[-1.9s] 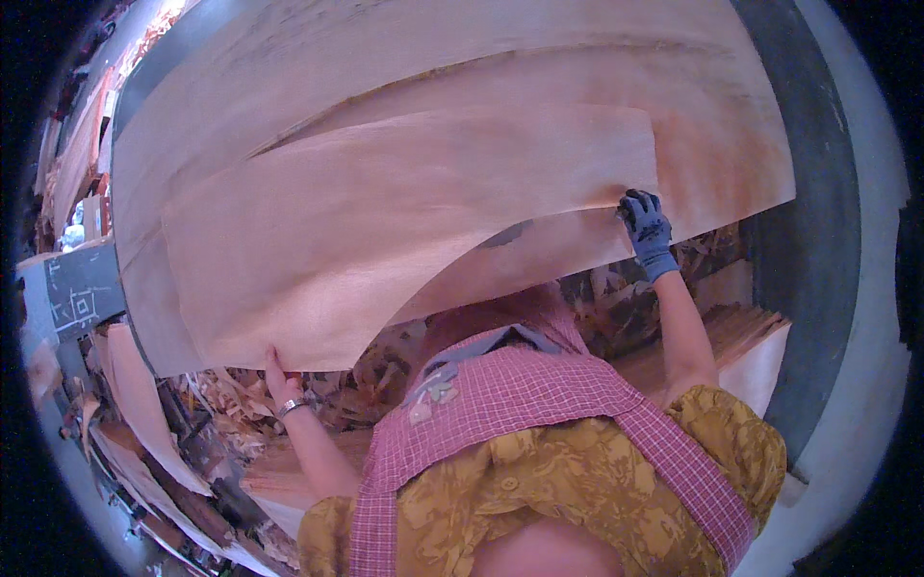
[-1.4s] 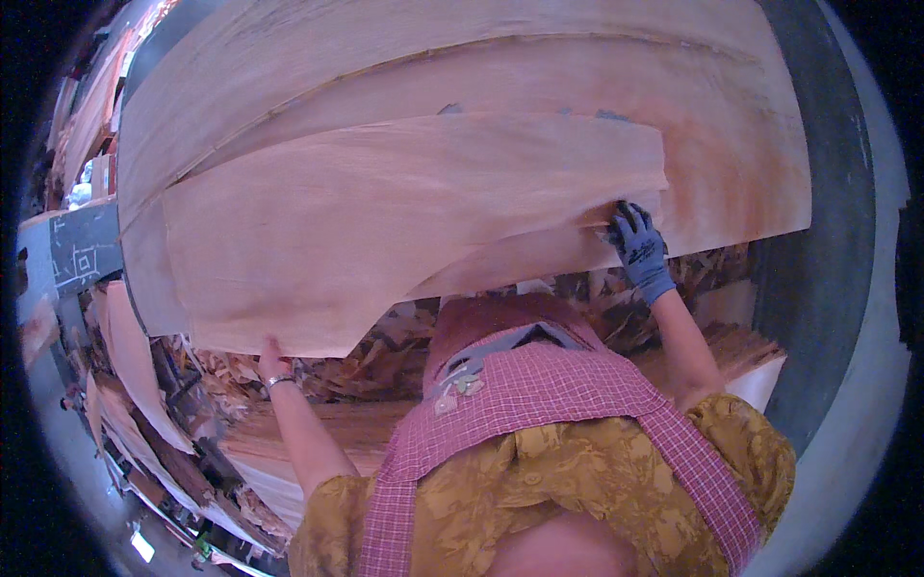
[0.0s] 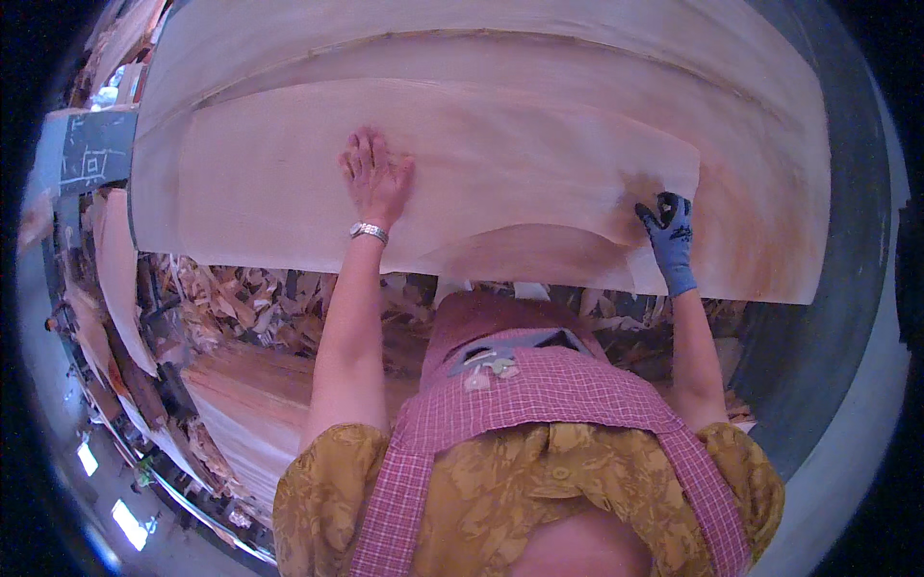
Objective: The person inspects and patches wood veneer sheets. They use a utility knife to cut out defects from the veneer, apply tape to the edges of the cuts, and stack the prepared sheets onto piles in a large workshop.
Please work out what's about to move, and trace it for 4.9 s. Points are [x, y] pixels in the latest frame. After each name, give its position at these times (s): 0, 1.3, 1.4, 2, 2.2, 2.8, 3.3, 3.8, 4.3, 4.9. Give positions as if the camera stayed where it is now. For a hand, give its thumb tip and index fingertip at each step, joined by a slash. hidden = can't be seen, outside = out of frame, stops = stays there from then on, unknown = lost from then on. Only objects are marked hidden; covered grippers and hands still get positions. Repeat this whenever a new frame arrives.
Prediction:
utility knife: [664, 205] [475, 231] [480, 235] [534, 244] [537, 242] [435, 133] [443, 114] [464, 94] [498, 87] [470, 70]
small veneer sheet: [419, 173] [377, 180] stops
left hand: [411, 159]/[381, 128] [396, 159]/[402, 126] [396, 158]/[402, 126] [388, 159]/[394, 129] [393, 156]/[394, 130] [433, 163]/[385, 108] [434, 163]/[422, 91] [428, 176]/[420, 103] [428, 158]/[421, 85] [461, 102]/[414, 50]
right hand: [641, 209]/[658, 193] [495, 259]/[493, 230] [501, 262]/[499, 233] [553, 262]/[543, 237] [555, 256]/[549, 237] [443, 133]/[442, 128] [453, 122]/[445, 115] [472, 98]/[472, 91] [510, 85]/[515, 78] [487, 71]/[492, 66]

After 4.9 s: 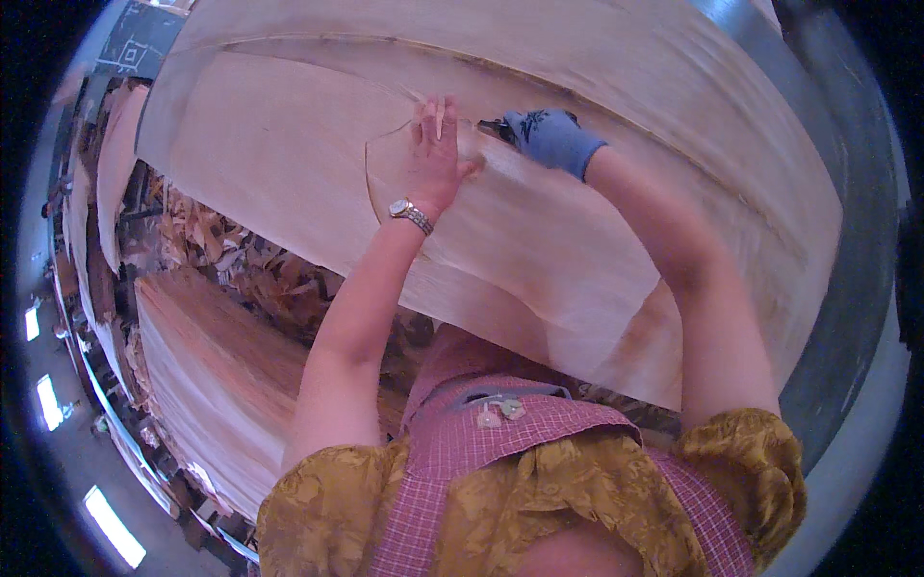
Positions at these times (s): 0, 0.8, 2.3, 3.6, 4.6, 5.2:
utility knife: [498, 128] [515, 134] [622, 265] [460, 263] [543, 292] [623, 297]
left hand: [478, 159]/[455, 100] [496, 175]/[488, 123] [601, 261]/[611, 227] [451, 223]/[446, 192] [489, 240]/[489, 204] [514, 272]/[520, 227]
right hand: [513, 136]/[519, 131] [526, 144]/[532, 134] [627, 283]/[630, 269] [465, 272]/[473, 260] [553, 307]/[557, 294] [626, 303]/[628, 298]

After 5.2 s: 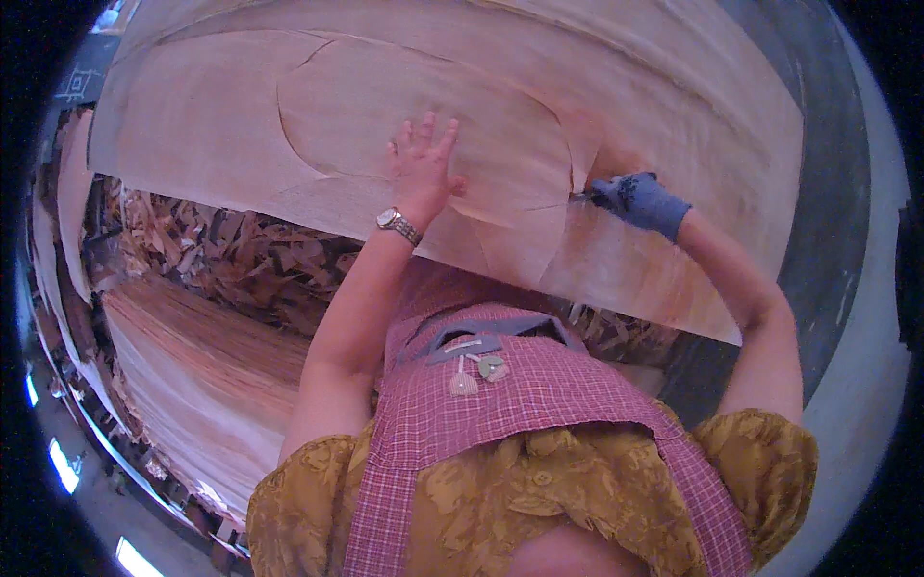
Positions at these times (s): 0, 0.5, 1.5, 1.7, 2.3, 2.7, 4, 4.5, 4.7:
utility knife: [593, 196] [540, 244] [643, 328] [594, 181] [544, 158] [525, 150] [525, 145] [566, 94] [386, 21]
small veneer sheet: [209, 115] [209, 115] [209, 115] [209, 115] [200, 114] [194, 109] outside outside outside
oval veneer patch: [426, 118] [426, 118] [425, 123] [425, 126] [394, 120] stops
veneer offcut: [513, 242] [527, 238] [597, 331] [572, 326] hidden hidden hidden hidden hidden
left hand: [459, 181]/[455, 124] [461, 180]/[458, 123] [450, 173]/[457, 134] [458, 168]/[472, 128] [256, 42]/[265, 29] [230, 59]/[237, 53] [260, 17]/outside unknown
right hand: [599, 202]/[600, 198] [551, 258]/[555, 233] [650, 328]/[650, 318] [579, 198]/[572, 195] [533, 160]/[545, 156] [515, 151]/[527, 157] [517, 150]/[532, 145] [529, 78]/[530, 81] [372, 23]/[377, 29]

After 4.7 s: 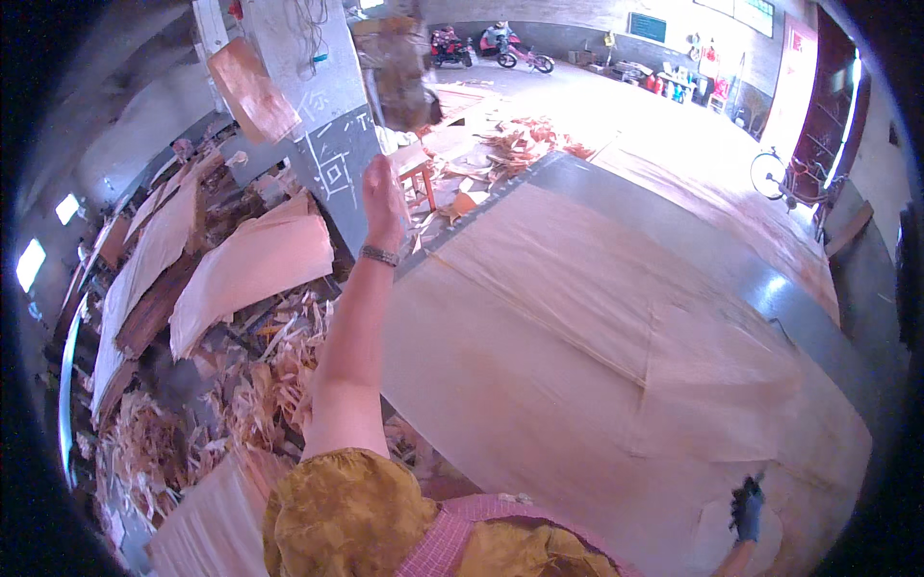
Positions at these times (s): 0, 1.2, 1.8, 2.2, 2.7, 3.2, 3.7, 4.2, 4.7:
utility knife: [755, 485] [445, 219] [662, 479] outside [677, 576] [654, 571] [682, 574] [777, 532] [749, 541]
white tape strip: hidden [428, 161] [584, 504] outside [666, 565] [665, 534] [673, 558] [742, 569] [742, 537]
left hand: [388, 157]/[392, 157] [419, 176]/[455, 186] [646, 455]/[624, 463] [692, 547]/[675, 548] [674, 553]/[665, 549] [675, 510]/[683, 498] [652, 538]/[676, 527] [715, 537]/[729, 529] [726, 542]/[744, 526]
right hand: [747, 482]/[744, 485] [423, 219]/[425, 216] [628, 473]/[656, 439] [669, 573]/[683, 559] [667, 571]/[677, 562] [646, 567]/[642, 564] [679, 576]/outside [767, 535]/[762, 533] [744, 543]/[738, 546]

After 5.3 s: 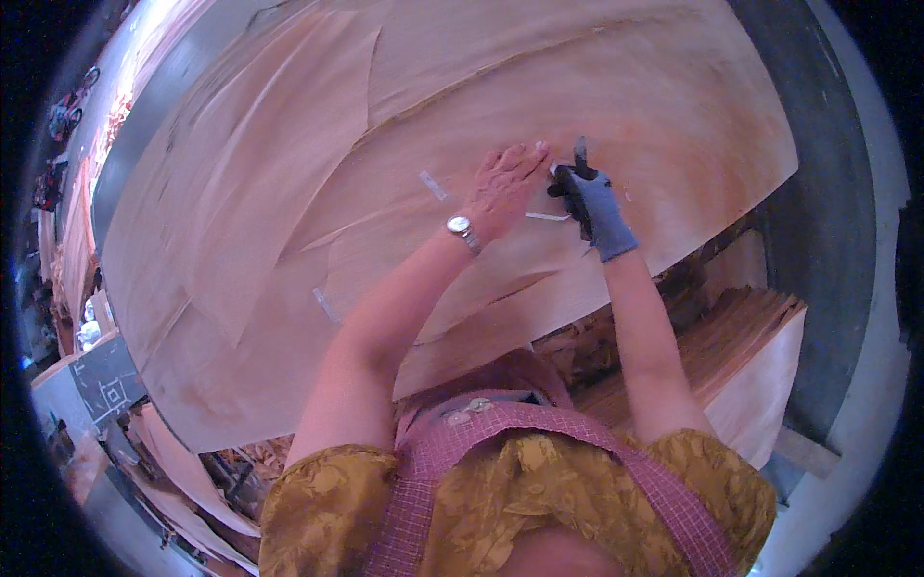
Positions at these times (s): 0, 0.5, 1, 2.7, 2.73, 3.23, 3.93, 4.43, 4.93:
utility knife: [580, 162] [630, 199] [639, 245] [477, 308] [477, 310] [362, 316] [623, 117] [637, 134] [690, 206]
small veneer sheet: [274, 166] [274, 166] [274, 166] [274, 166] [274, 166] [274, 166] [276, 160] [281, 171] [342, 221]
large veneer sheet: [390, 130] [390, 130] [390, 130] [390, 130] [390, 130] [390, 130] [376, 156] [388, 179] [441, 250]
white tape strip: [549, 215] [633, 260] [637, 255] [438, 358] [439, 356] [365, 390] [359, 364] [359, 364] hidden
left hand: [532, 189]/[543, 157] [553, 189]/[561, 158] [603, 254]/[618, 224] [461, 341]/[462, 319] [462, 341]/[461, 319] [454, 341]/[445, 321] [288, 317]/[260, 312] [300, 343]/[269, 337] [349, 391]/[317, 388]
right hand: [562, 168]/[555, 173] [618, 209]/[621, 216] [624, 252]/[621, 250] [472, 320]/[474, 314] [476, 318]/[478, 310] [373, 322]/[375, 301] [618, 124]/[625, 104] [637, 144]/[641, 123] [684, 209]/[681, 190]

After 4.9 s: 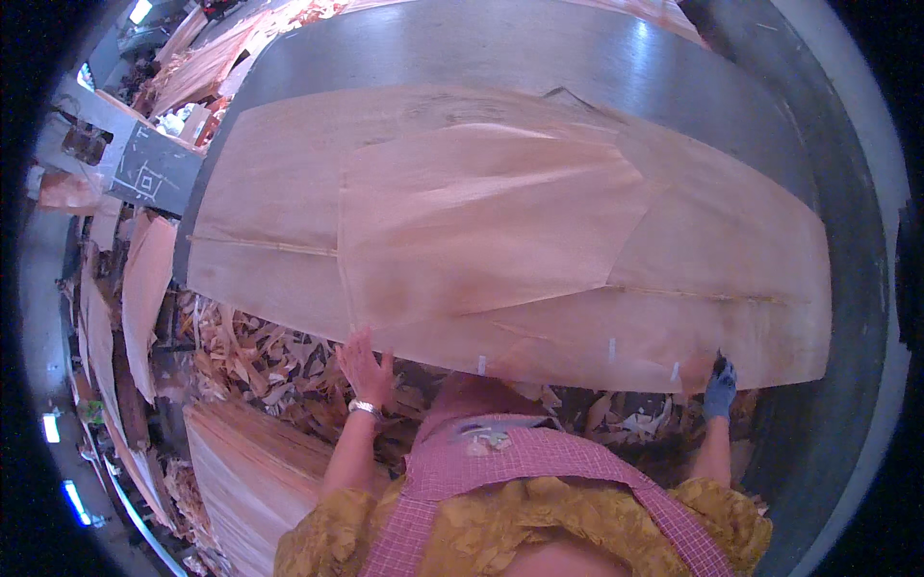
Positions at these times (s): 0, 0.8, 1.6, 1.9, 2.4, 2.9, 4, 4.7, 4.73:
utility knife: [719, 365] [568, 132] [599, 138] [622, 114] [598, 115] [550, 125] [591, 141] [552, 115] [544, 114]
small veneer sheet: [476, 224] [453, 214] [469, 199] [486, 169] [482, 156] [492, 172] [474, 159] stops
large veneer sheet: [513, 303] [487, 265] stops
left hand: [387, 346]/[362, 324] [326, 264]/[324, 272] [325, 205]/[323, 216] [355, 157]/[352, 166] [363, 147]/[360, 156] [362, 146]/[360, 153] [368, 146]/[364, 156] [370, 139]/[361, 149] [369, 138]/[360, 149]
right hand: [713, 365]/[718, 350] [578, 137]/[580, 128] [609, 138]/[610, 126] [630, 120]/[631, 109] [610, 115]/[606, 95] [568, 120]/[558, 96] [596, 147]/[597, 123] [551, 117]/[554, 110] [543, 117]/[545, 110]

